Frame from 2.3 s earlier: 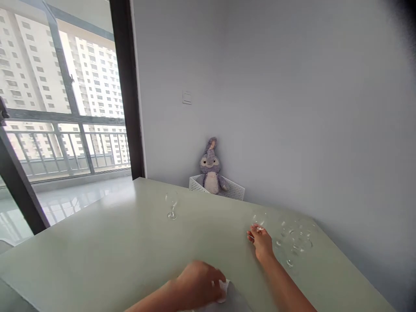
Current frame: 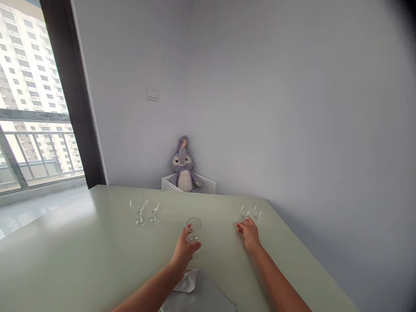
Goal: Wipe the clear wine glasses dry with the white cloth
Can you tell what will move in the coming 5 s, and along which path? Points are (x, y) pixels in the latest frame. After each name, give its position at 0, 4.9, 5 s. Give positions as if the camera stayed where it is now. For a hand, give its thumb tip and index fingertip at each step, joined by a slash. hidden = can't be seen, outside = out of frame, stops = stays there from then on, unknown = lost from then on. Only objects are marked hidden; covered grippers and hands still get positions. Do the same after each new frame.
white cloth: (198, 295) (273, 236) (267, 239)
left hand: (198, 243)/(192, 227) (107, 249)/(98, 249) (125, 254)/(126, 252)
right hand: (240, 223)/(243, 217) (269, 250)/(268, 245) (261, 251)/(263, 247)

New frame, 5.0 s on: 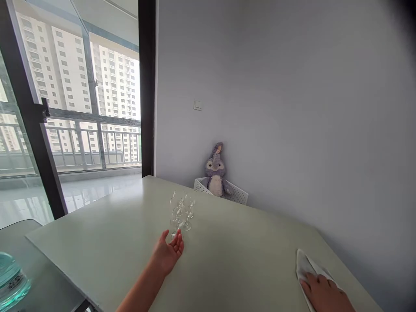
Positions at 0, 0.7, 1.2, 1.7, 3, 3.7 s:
white cloth: (312, 273) (293, 288) (240, 251) (237, 268) hidden (257, 282)
clear wine glass: (177, 224) (190, 229) (237, 239) (234, 243) (252, 274) (248, 268)
left hand: (171, 231)/(171, 230) (184, 225)/(186, 230) (233, 229)/(233, 231) (242, 250)/(240, 243) (255, 293)/(251, 287) (245, 270)/(250, 265)
right hand: (303, 282)/(305, 279) (295, 273)/(294, 276) (244, 249)/(242, 236) (235, 262)/(233, 259) unknown

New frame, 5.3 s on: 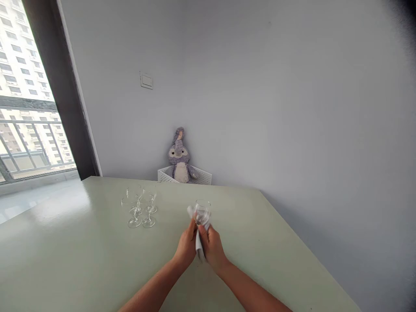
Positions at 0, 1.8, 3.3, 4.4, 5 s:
white cloth: (200, 236) (207, 258) (219, 243) (207, 248) (213, 248)
clear wine glass: (203, 216) (251, 200) stops
clear wine glass: (148, 213) (148, 213) (184, 220) (200, 224) (198, 226)
left hand: (199, 230)/(199, 214) (173, 224)/(173, 220) (189, 226)/(186, 211) (196, 223)/(199, 217) (199, 226)/(203, 221)
right hand: (203, 225)/(197, 222) (253, 212)/(257, 217) (228, 223)/(223, 222) (217, 230)/(210, 237) (217, 233)/(212, 239)

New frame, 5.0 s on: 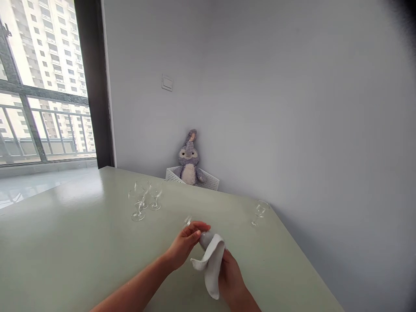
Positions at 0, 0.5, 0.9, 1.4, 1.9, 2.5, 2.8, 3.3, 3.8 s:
white cloth: (212, 258) (207, 256) (207, 250) (209, 259) (226, 299) (232, 285) (241, 270) (226, 230) (199, 278)
clear wine glass: (199, 231) (198, 231) (201, 232) (203, 240) (202, 295) (198, 292) (196, 261) (219, 238) (198, 204)
left hand: (200, 231)/(204, 227) (201, 236)/(206, 229) (202, 231)/(205, 239) (202, 245)/(208, 234) outside/(215, 301) (200, 295)/(200, 303) (198, 274)/(197, 278) (212, 252)/(213, 248) (199, 220)/(198, 213)
right hand: (218, 242)/(212, 248) (221, 238)/(210, 244) (205, 255)/(205, 252) (223, 244)/(207, 251) outside/(224, 307) (245, 308)/(228, 300) (240, 310)/(233, 267) (242, 226)/(224, 223) (210, 245)/(208, 241)

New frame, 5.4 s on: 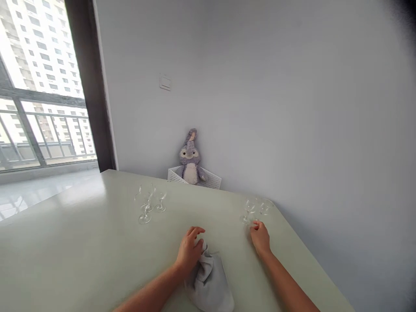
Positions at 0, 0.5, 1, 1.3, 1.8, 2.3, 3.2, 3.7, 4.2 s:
white cloth: (209, 282) (202, 266) (207, 262) (226, 256) (213, 253) (222, 254) (224, 252) (223, 254) (222, 234)
clear wine glass: (160, 201) (160, 201) (180, 206) (193, 210) (210, 241) (217, 243) (220, 246) (216, 250) (207, 231)
left hand: (200, 240)/(205, 233) (171, 212)/(158, 205) unknown
right hand: (251, 227)/(253, 223) (192, 281)/(191, 281) (201, 282)/(198, 272) (233, 236)/(232, 244) (213, 259)/(210, 258) (226, 252)/(220, 257) (227, 244)/(221, 253) (226, 267)/(222, 265) (220, 252)/(219, 233)

